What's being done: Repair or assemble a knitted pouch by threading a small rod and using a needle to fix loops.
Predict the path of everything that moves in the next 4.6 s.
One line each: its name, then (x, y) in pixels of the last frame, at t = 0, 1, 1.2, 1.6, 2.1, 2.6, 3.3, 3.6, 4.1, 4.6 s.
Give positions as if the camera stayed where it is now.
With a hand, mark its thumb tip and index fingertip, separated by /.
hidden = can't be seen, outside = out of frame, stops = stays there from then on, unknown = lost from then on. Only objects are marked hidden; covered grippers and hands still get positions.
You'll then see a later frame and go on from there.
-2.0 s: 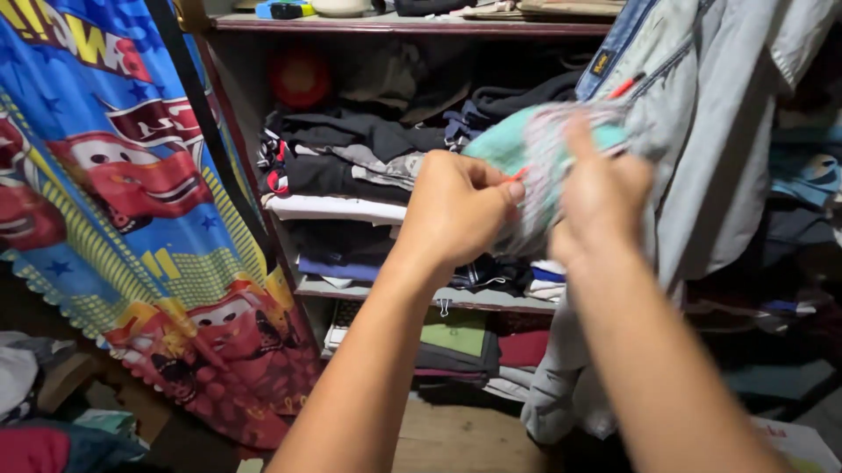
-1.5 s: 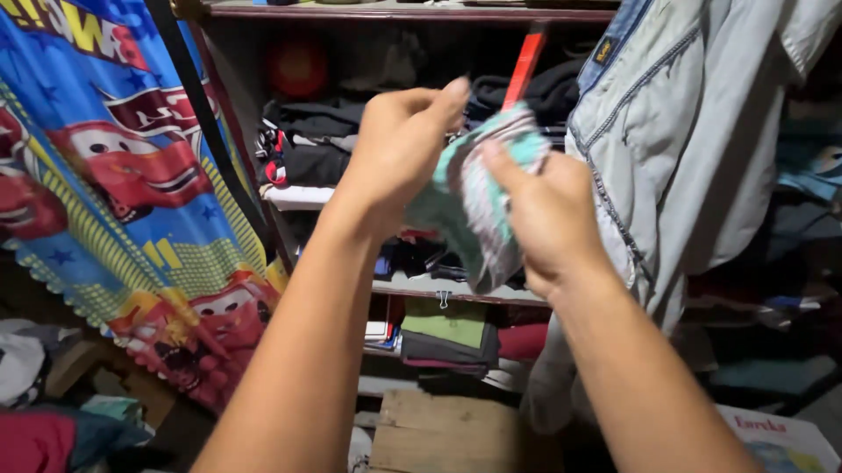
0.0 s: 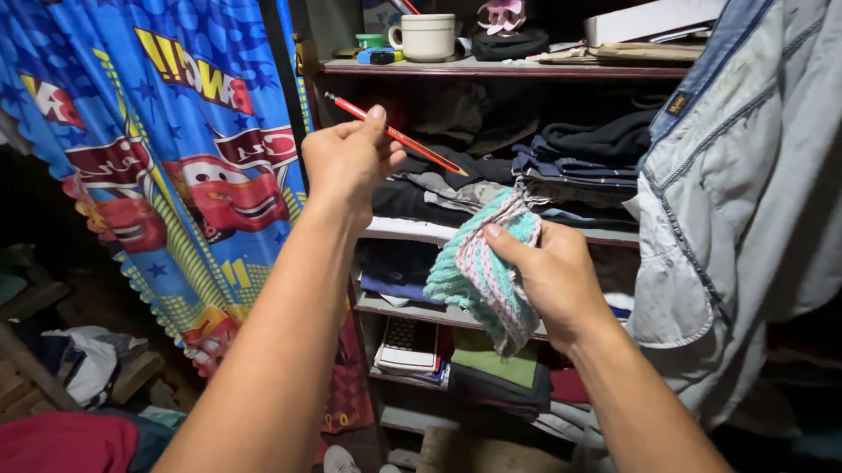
teal knitted cloth with pink-white edge: (487, 269) (490, 236) (492, 217) (494, 196) (495, 186) (494, 198) (469, 253) (432, 381) outside hidden
red and black striped pencil: (399, 135) (377, 23) outside (389, 1) (402, 8) (399, 27) hidden hidden hidden hidden
left hand: (379, 107)/(388, 130) outside/(350, 5) outside outside outside outside (387, 168)/(409, 225) (382, 348)/(360, 357) outside unknown
right hand: (493, 229)/(479, 238) (487, 202)/(476, 209) (491, 184)/(479, 192) (489, 169)/(480, 173) (490, 161)/(479, 165) (488, 175)/(476, 177) (560, 180)/(469, 199) (507, 253)/(392, 318) outside outside

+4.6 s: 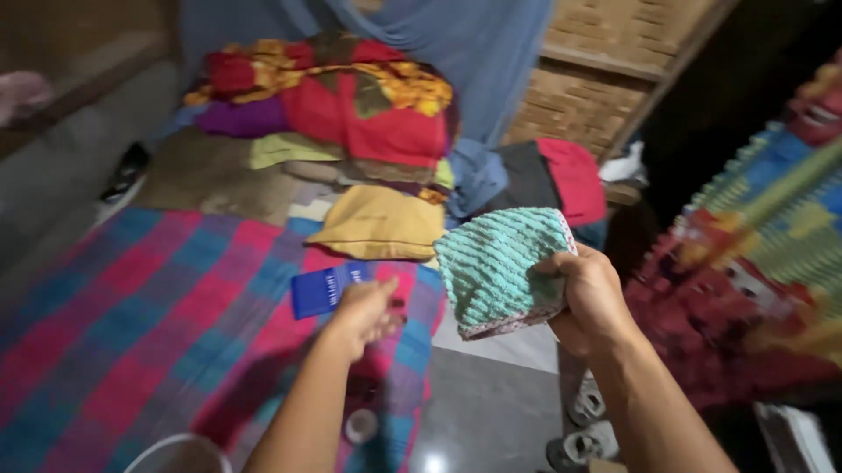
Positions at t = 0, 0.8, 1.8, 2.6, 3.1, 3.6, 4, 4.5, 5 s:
teal knitted cloth with pink-white edge: (505, 269) (368, 271) (345, 300) (346, 311) (345, 300) (322, 231) (351, 159) (441, 124) (510, 115)
red and black striped pencil with orange eraser: hidden (317, 417) (317, 417) (317, 417) (291, 370) (314, 217) (343, 120) (451, 92) (499, 143)
left hand: (394, 279)/(394, 296) (286, 432)/(293, 427) (362, 450)/(362, 445) (348, 434)/(345, 429) (307, 373)/(300, 368) (297, 248)/(291, 236) (323, 167)/(321, 153) (430, 140)/(435, 123) (479, 145)/(489, 142)
right hand: (542, 263)/(522, 244) (389, 246)/(374, 246) (354, 280)/(344, 286) (352, 294)/(345, 295) (352, 283)/(343, 284) (329, 221)/(315, 219) (386, 131)/(342, 128) (452, 116)/(434, 112) (534, 102)/(516, 103)

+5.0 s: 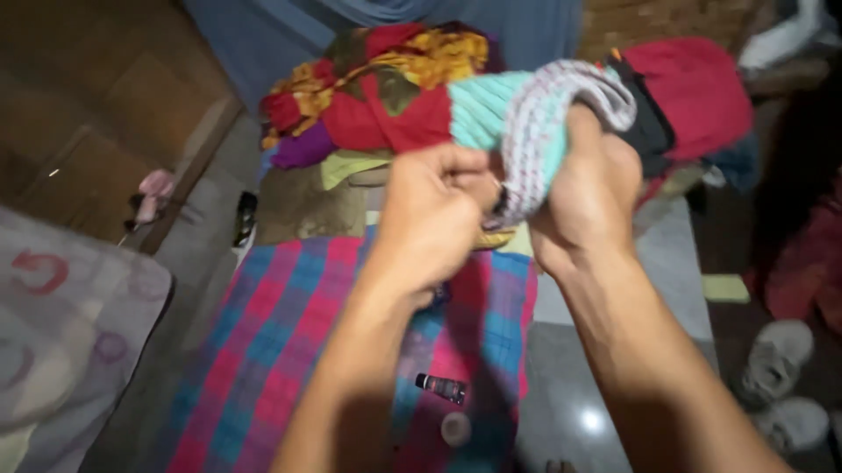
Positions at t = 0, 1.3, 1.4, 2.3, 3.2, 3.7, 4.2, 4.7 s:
teal knitted cloth with pink-white edge: (533, 127) (524, 69) (504, 96) (501, 84) (321, 113) (328, 133) (360, 127) (400, 121)
red and black striped pencil with orange eraser: (553, 131) (423, 136) (408, 155) (395, 209) (262, 139) (257, 148) (277, 168) (308, 208)
left hand: (495, 180)/(509, 171) (416, 158)/(426, 149) (411, 157)/(425, 158) (406, 188)/(422, 216) (274, 206)/(294, 200) (279, 222)/(287, 205) (285, 203)/(294, 229) (331, 193)/(340, 209)
right hand: (569, 100)/(539, 108) (577, 19)/(538, 43) (552, 53)/(510, 67) (535, 41)/(502, 55) (337, 64)/(314, 75) (340, 93)/(321, 104) (373, 84)/(362, 109) (424, 77)/(398, 66)

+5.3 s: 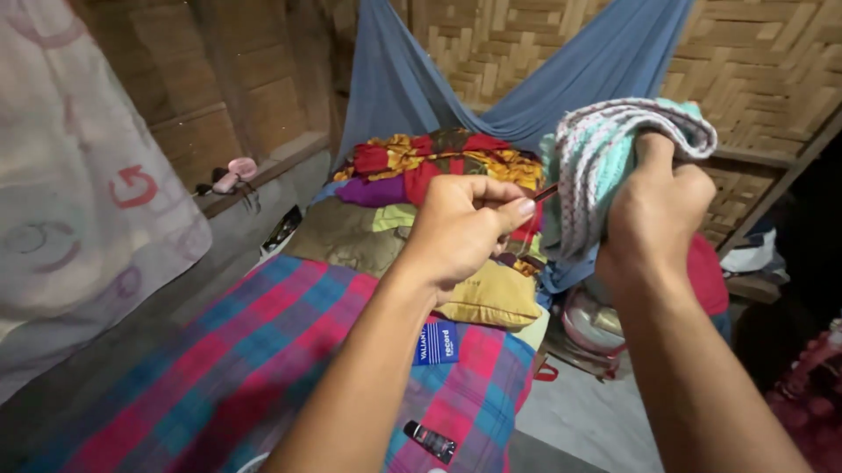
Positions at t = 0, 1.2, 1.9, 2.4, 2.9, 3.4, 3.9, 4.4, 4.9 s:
teal knitted cloth with pink-white edge: (608, 164) (521, 180) (695, 168) outside outside hidden hidden hidden hidden
red and black striped pencil with orange eraser: (550, 192) (576, 129) (628, 199) outside outside hidden hidden hidden hidden
left hand: (531, 205)/(530, 203) (483, 194)/(503, 193) (597, 208)/(601, 216) (809, 282)/(812, 302) outside unknown
right hand: (644, 135)/(616, 149) (554, 154)/(525, 163) (736, 142)/(702, 143) outside outside unknown

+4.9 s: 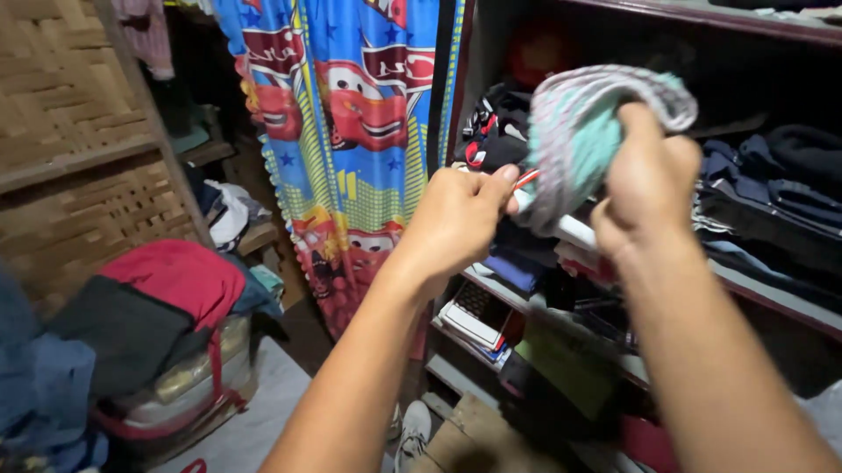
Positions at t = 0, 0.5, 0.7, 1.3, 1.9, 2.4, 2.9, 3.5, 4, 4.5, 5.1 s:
teal knitted cloth with pink-white edge: (592, 135) (553, 150) (548, 158) (526, 168) (544, 164) (549, 175) (569, 173) (619, 168) (599, 182) (612, 193) (626, 211)
red and black striped pencil with orange eraser: (531, 176) (488, 168) (483, 166) (584, 117) (616, 107) (620, 116) (634, 124) (538, 172) (537, 172) (533, 182) (547, 188)
left hand: (513, 170)/(512, 214) (468, 164)/(461, 196) (461, 171)/(458, 191) (479, 163)/(472, 204) (503, 173)/(513, 183) (497, 175)/(500, 204) (509, 180)/(516, 190) (521, 162)/(516, 204) (524, 164)/(505, 201) (518, 177)/(507, 206) (520, 188)/(511, 204)
right hand: (622, 108)/(602, 108) (584, 130)/(569, 137) (584, 136)/(557, 138) (563, 151)/(539, 172) (589, 135)/(557, 141) (588, 147)/(562, 171) (608, 145)/(588, 143) (662, 138)/(642, 136) (649, 147)/(616, 152) (652, 168)/(626, 168) (675, 181)/(643, 179)

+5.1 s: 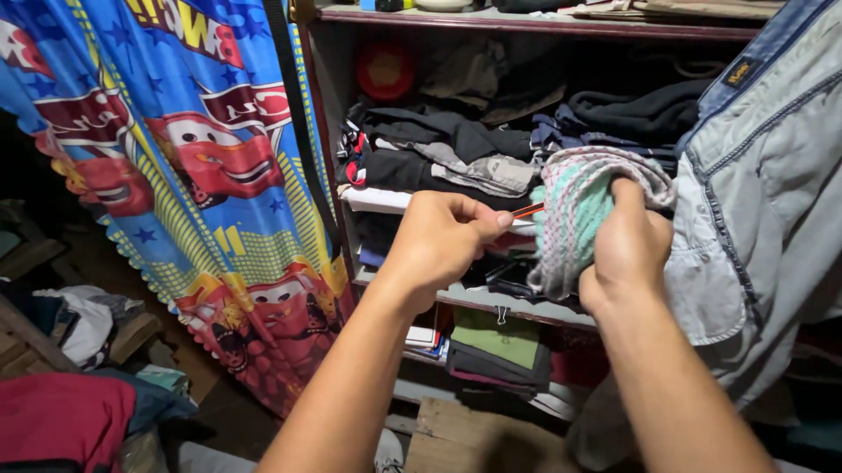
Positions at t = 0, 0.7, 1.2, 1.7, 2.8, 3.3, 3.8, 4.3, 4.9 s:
teal knitted cloth with pink-white edge: (588, 210) (561, 203) (573, 192) (621, 228) (548, 223) (579, 217) (613, 210) (639, 187) (602, 206)
red and black striped pencil with orange eraser: (531, 210) (521, 201) (524, 187) (457, 98) (576, 157) (605, 186) (572, 226) (583, 210) (570, 201)
left hand: (509, 216)/(502, 233) (512, 204)/(505, 216) (515, 192)/(505, 199) (396, 132)/(406, 135) (554, 179)/(579, 143) (550, 216)/(537, 214) (556, 226)/(546, 252) (556, 211)/(553, 238) (561, 210)/(565, 209)
right hand: (618, 178)/(592, 182) (587, 179)/(564, 179) (605, 167)/(581, 171) (670, 206)/(645, 197) (581, 174)/(546, 185) (621, 176)/(591, 185) (663, 169)/(629, 179) (693, 150)/(660, 160) (636, 179)/(618, 194)

